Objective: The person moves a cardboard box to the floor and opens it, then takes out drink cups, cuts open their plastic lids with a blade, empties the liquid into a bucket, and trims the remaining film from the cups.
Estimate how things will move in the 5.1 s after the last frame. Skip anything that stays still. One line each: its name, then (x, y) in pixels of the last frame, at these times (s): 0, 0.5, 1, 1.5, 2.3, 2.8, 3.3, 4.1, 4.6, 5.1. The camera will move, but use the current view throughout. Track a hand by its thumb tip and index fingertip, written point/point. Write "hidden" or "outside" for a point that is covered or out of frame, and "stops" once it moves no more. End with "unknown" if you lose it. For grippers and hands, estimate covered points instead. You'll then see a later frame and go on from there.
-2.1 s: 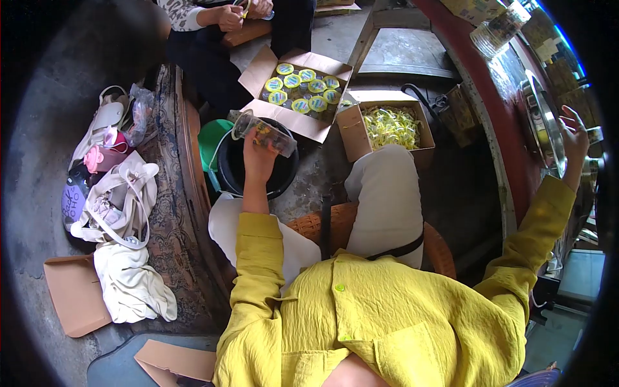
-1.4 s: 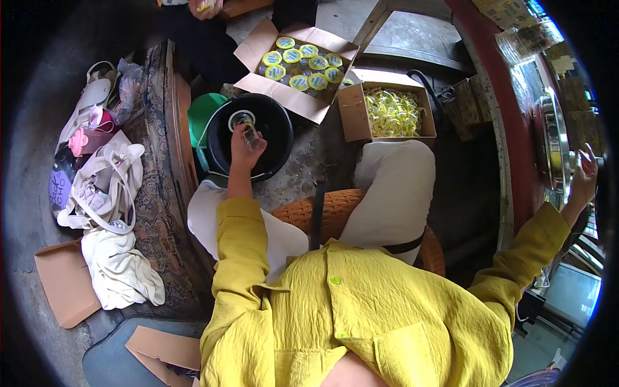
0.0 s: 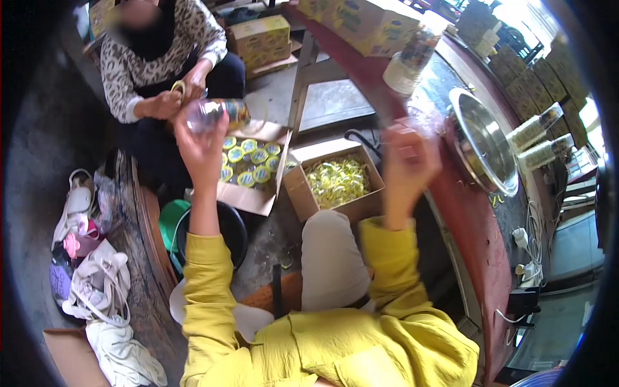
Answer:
clear plastic cup with printed label: (218, 115) outside (431, 30) (424, 34) hidden hidden hidden hidden hidden hidden
drink cup with yellow lemon lid: (261, 174) (261, 174) (261, 174) (261, 174) (261, 174) (262, 174) (229, 154) (184, 229) stops
small metal blade: hidden (263, 185) (277, 173) (291, 161) (292, 165) (291, 169) (286, 169) (185, 221) (189, 228) (191, 227)
left hand: (226, 118)/(201, 105) outside (430, 63)/(412, 25) (409, 45)/(382, 5) (265, 179)/(257, 164) (261, 178)/(257, 159) (242, 159)/(212, 141) (195, 235)/(156, 213) stops
right hand: (391, 133)/(398, 128) (269, 194)/(271, 188) (273, 184)/(275, 179) (287, 176)/(291, 170) (291, 173)/(297, 167) (289, 180)/(296, 173) (287, 180)/(291, 172) (199, 225)/(188, 219) (196, 231)/(186, 229) (198, 229)/(187, 227)

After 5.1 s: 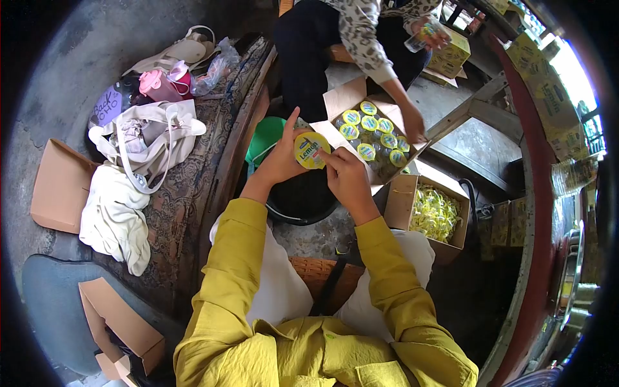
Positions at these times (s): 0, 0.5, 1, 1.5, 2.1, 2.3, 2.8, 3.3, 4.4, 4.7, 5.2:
drink cup with yellow lemon lid: (311, 149) (309, 149) (292, 141) (304, 145) (319, 154) (320, 153) (312, 147) (315, 149) (314, 150) (310, 151) (302, 154)
small metal blade: (324, 155) (321, 157) (320, 151) (330, 155) (329, 150) (328, 149) (327, 145) (318, 147) (319, 152) (314, 153) (334, 174)
left hand: (317, 164)/(299, 109) (313, 164)/(296, 108) (296, 158)/(280, 107) (314, 160)/(284, 124) (329, 173)/(301, 131) (329, 170)/(301, 128) (321, 160)/(292, 121) (323, 164)/(296, 124) (321, 164)/(298, 123) (316, 163)/(295, 125) (308, 163)/(292, 128)
right hand: (329, 163)/(321, 152) (330, 166)/(320, 155) (341, 166)/(330, 157) (340, 167)/(336, 151) (345, 169)/(339, 153) (347, 167)/(341, 151) (341, 161)/(336, 148) (331, 161)/(324, 151) (332, 167)/(324, 157) (329, 167)/(320, 159) (350, 186)/(341, 177)

